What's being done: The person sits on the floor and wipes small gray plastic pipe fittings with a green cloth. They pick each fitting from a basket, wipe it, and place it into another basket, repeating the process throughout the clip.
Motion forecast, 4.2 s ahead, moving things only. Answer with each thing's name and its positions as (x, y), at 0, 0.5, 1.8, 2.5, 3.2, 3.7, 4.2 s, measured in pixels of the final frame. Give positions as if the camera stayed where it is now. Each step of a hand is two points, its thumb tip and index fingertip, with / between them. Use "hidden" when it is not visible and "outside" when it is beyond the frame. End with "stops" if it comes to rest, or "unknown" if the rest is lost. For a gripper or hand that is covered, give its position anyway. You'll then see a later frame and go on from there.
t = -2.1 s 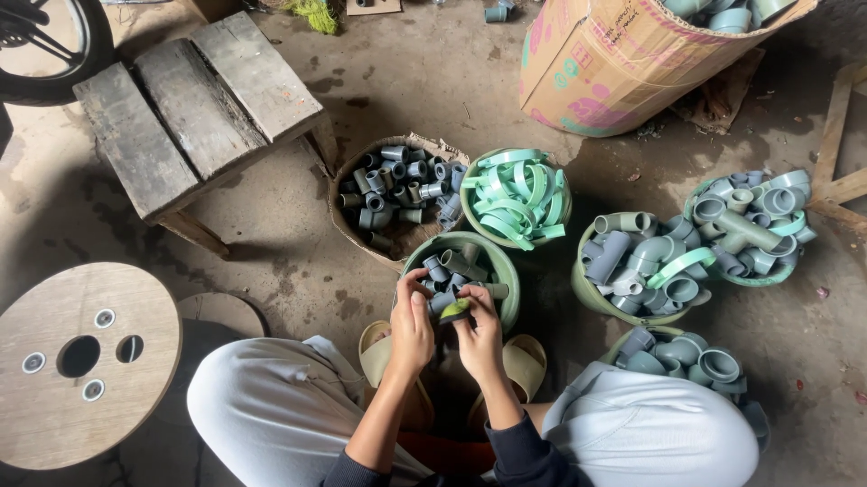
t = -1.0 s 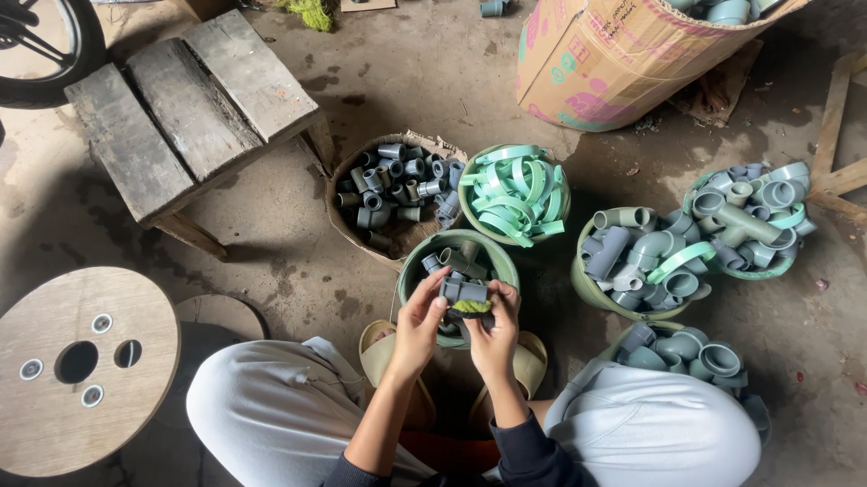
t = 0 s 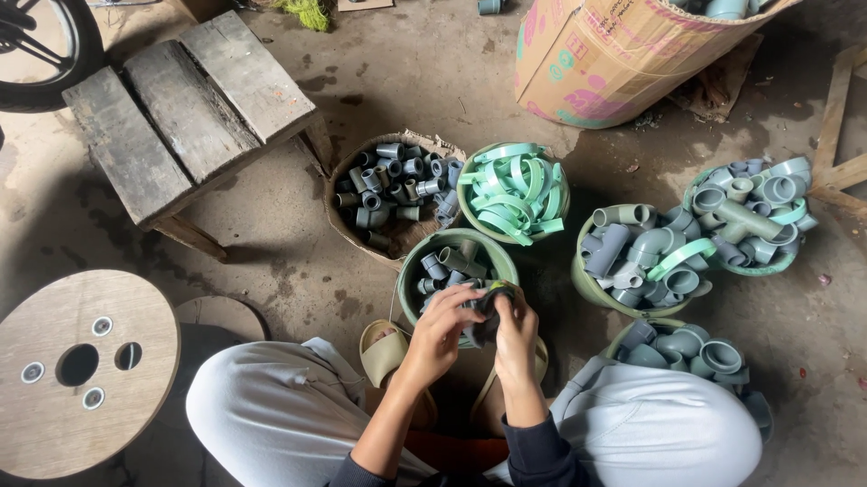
green cloth: (493, 300) (464, 312) (467, 318) (479, 310) (485, 306) (467, 305) (494, 314)
blue-gray pipe fitting: (477, 310) (456, 290) (458, 292) (475, 291) (474, 312) (464, 299) (468, 298)
left hand: (474, 317)/(485, 316) (438, 295)/(441, 274) (437, 299)/(442, 272) (465, 314)/(462, 279) (479, 329)/(485, 310) (442, 300)/(443, 284) (468, 315)/(462, 290)
right hand: (492, 294)/(487, 299) (468, 304)/(473, 305) (470, 304)/(475, 312) (495, 296)/(491, 299) (495, 299)/(483, 284) (465, 308)/(475, 311) (509, 281)/(493, 291)

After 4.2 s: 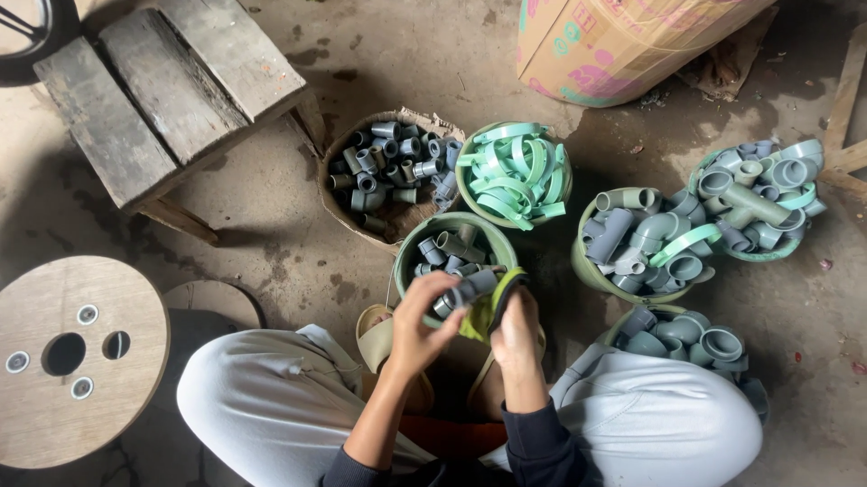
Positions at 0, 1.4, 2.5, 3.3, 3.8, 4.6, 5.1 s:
green cloth: (493, 304) (505, 258) (482, 314) (473, 311) (477, 310) (478, 313) (492, 299)
gray-green pipe coupling: (404, 196) hidden (474, 284) (463, 291) (471, 284) (473, 286) (475, 311)
left hand: (466, 307)/(460, 281) (424, 206)/(393, 192) (467, 289)/(467, 264) (446, 297)/(447, 271) (437, 300)/(444, 260) (447, 294)/(452, 266) (475, 317)/(484, 302)
right hand: (508, 270)/(491, 281) (530, 250)/(514, 242) (491, 292)/(492, 288) (477, 299)/(479, 311) (484, 295)/(490, 304) (488, 299)/(490, 304) (496, 289)/(475, 293)

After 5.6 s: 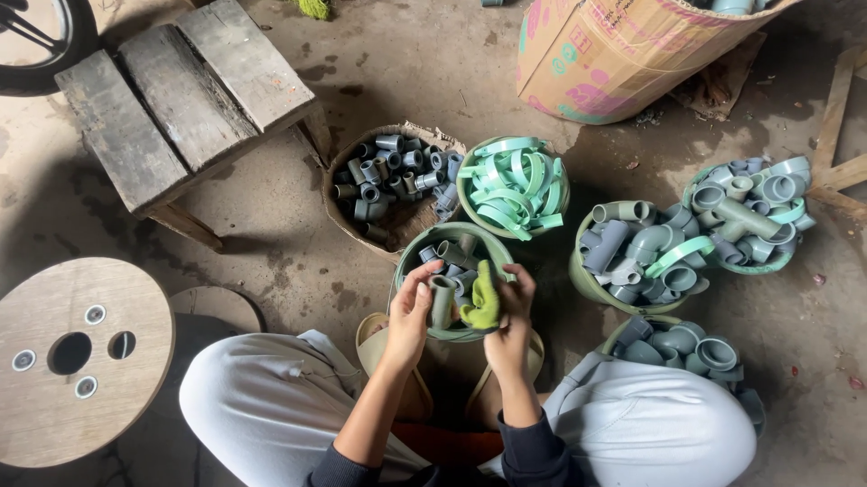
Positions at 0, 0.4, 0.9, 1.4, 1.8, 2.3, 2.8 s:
green cloth: (481, 300) (458, 305) (465, 312) (473, 304) (475, 301) (473, 320) (479, 306)
gray-green pipe coupling: (442, 302) (443, 304) (470, 291) (458, 292) (470, 298) (464, 295) (465, 308)
left hand: (422, 284)/(438, 261) (416, 283)/(427, 262) (441, 292)/(450, 270) (435, 282)/(447, 273) (467, 315)/(459, 279) (451, 299)/(447, 276) (473, 322)/(475, 292)
right hand: (483, 294)/(487, 274) (455, 298)/(455, 307) (467, 302)/(487, 312) (477, 300)/(475, 309) (466, 304)/(472, 297) (483, 300)/(477, 313) (485, 293)/(474, 289)

